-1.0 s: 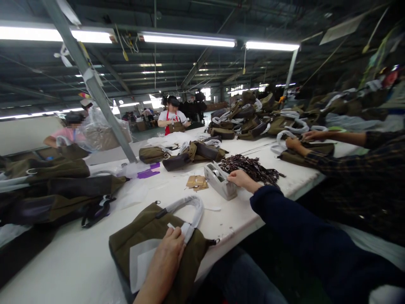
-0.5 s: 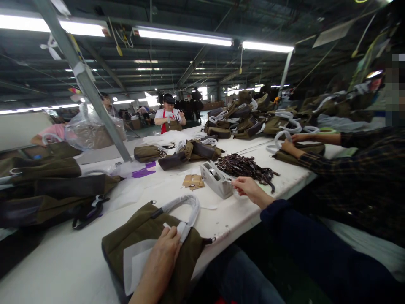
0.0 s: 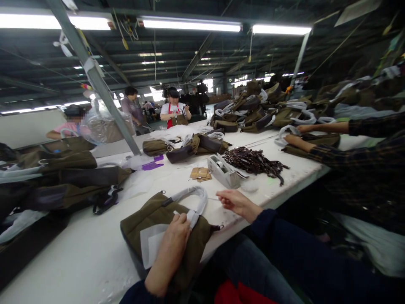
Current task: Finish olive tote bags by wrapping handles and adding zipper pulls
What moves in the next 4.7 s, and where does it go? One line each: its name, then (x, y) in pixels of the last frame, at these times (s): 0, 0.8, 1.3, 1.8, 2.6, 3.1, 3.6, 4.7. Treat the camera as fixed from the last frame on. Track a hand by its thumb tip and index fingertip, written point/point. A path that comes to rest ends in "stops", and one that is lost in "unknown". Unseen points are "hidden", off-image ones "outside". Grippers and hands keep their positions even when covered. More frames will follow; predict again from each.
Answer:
white handle wrapping sheet: (157, 238) (157, 239) (156, 240) (156, 240) (158, 240) (172, 238) (171, 244) (169, 258)
left hand: (190, 226)/(193, 232) (191, 228)/(194, 230) (189, 229)/(193, 232) (188, 230)/(191, 234) (190, 230)/(194, 230) (168, 234)/(166, 231) (165, 237)/(165, 240) (160, 284)/(162, 292)
right hand: (215, 194)/(219, 196) (192, 221)/(193, 222) (190, 224)/(195, 224) (197, 230)/(203, 225) (191, 215)/(184, 214) (186, 224)/(179, 218) (176, 231)/(177, 227) (179, 239)/(180, 240)

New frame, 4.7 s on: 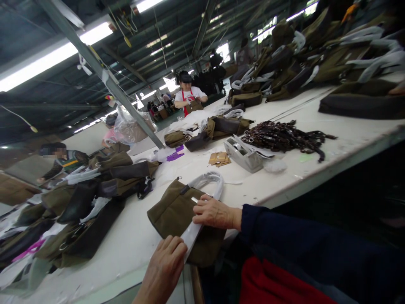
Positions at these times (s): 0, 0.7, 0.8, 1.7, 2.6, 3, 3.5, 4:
olive tote bag: (185, 221) (189, 222) (189, 221) (200, 215) (198, 216) (197, 215) (194, 217) (192, 217)
white handle wrapping sheet: (190, 235) (193, 230) (195, 228) (214, 221) (212, 221) (209, 219) (206, 222) (206, 221)
left hand: (183, 253)/(186, 259) (182, 241)/(181, 239) (183, 242)/(181, 239) (217, 229)/(210, 231) (215, 228)/(208, 230) (210, 227)/(206, 228) stops
right hand: (197, 220)/(198, 221) (212, 227)/(207, 224) (225, 227)/(226, 230) (251, 181)/(250, 186) (254, 152)/(260, 155) (253, 162)/(259, 165) (210, 221)/(219, 224) (211, 223)/(218, 220)

